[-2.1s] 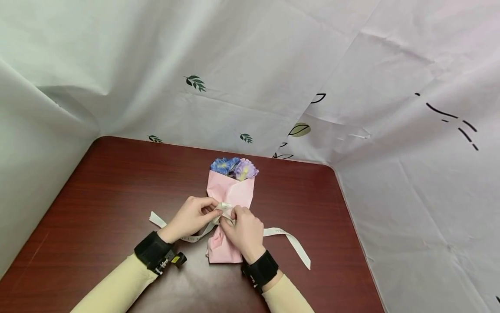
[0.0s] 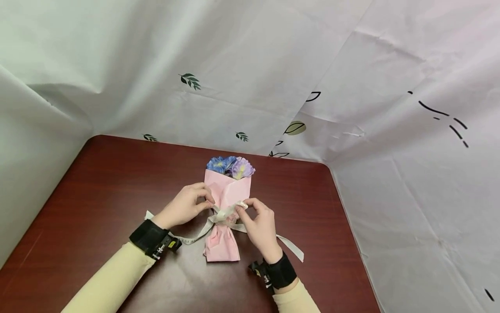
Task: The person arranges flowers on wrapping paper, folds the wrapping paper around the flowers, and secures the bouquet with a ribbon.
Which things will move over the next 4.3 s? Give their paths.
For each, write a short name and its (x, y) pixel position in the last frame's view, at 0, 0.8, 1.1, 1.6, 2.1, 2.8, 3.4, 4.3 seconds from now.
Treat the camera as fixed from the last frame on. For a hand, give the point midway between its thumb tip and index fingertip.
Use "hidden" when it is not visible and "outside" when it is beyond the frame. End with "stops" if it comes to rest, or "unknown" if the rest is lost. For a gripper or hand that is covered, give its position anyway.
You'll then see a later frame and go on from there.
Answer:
left hand: (213, 207) (203, 197) (202, 196) (199, 196) stops
right hand: (238, 209) (253, 214) (254, 217) (249, 216) (253, 216) (261, 215) (264, 219) (276, 222)

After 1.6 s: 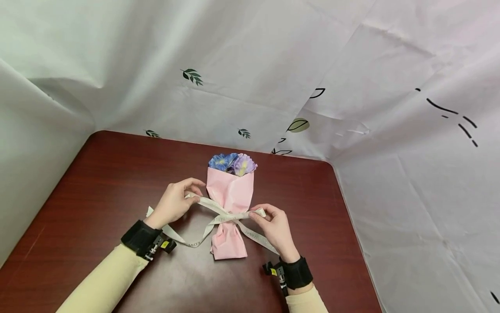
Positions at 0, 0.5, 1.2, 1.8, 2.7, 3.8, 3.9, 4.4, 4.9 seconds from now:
right hand: (251, 214) (254, 214) (263, 213) (266, 218) (278, 220) (281, 225) (282, 225) (284, 226) (280, 205)

